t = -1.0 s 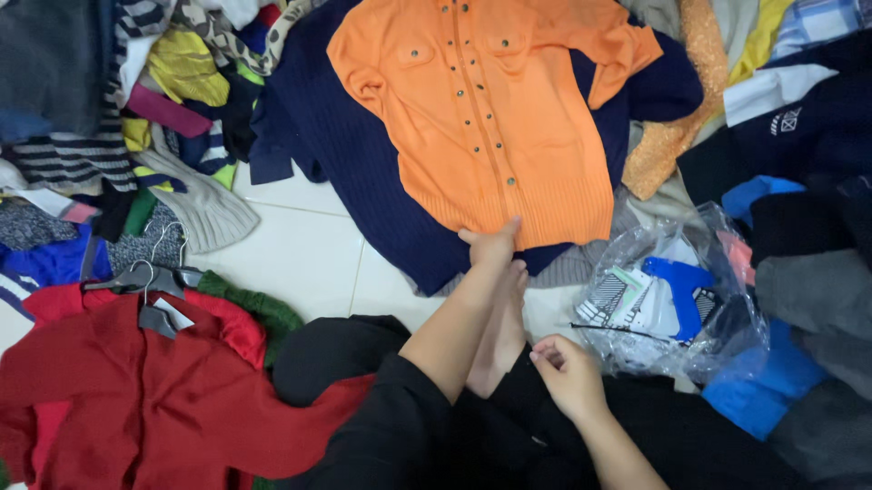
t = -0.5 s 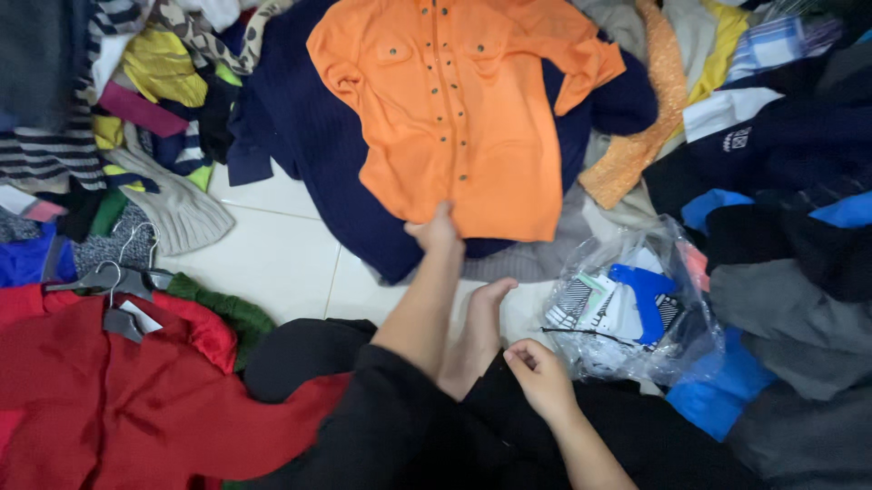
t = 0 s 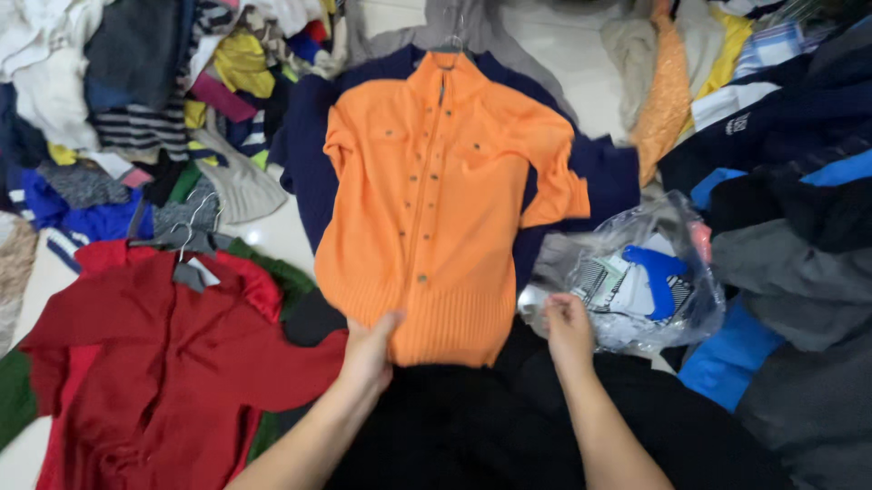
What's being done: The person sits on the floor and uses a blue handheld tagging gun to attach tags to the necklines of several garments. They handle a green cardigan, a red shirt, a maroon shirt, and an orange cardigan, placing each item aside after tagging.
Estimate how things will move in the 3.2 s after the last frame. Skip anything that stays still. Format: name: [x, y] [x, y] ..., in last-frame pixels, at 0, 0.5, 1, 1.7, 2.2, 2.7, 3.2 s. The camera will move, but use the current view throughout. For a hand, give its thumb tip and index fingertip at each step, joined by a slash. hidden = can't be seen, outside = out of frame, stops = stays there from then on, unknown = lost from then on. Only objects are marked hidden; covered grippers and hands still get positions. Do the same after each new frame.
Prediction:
orange cardigan on a hanger: [420, 201] [425, 201] [398, 275] [413, 372] [375, 427] [378, 468] [397, 452]
left hand: [409, 297]/[362, 295] [368, 247]/[339, 248] [305, 352]/[309, 327] [332, 346]/[321, 360] [160, 460]/[170, 447] [338, 417]/[334, 404] [378, 376]/[372, 374]
right hand: [550, 310]/[551, 306] [494, 336]/[506, 321] [561, 443]/[544, 417] [521, 356]/[526, 349] [619, 475]/[623, 392] [512, 443]/[518, 432] [483, 381]/[500, 403]

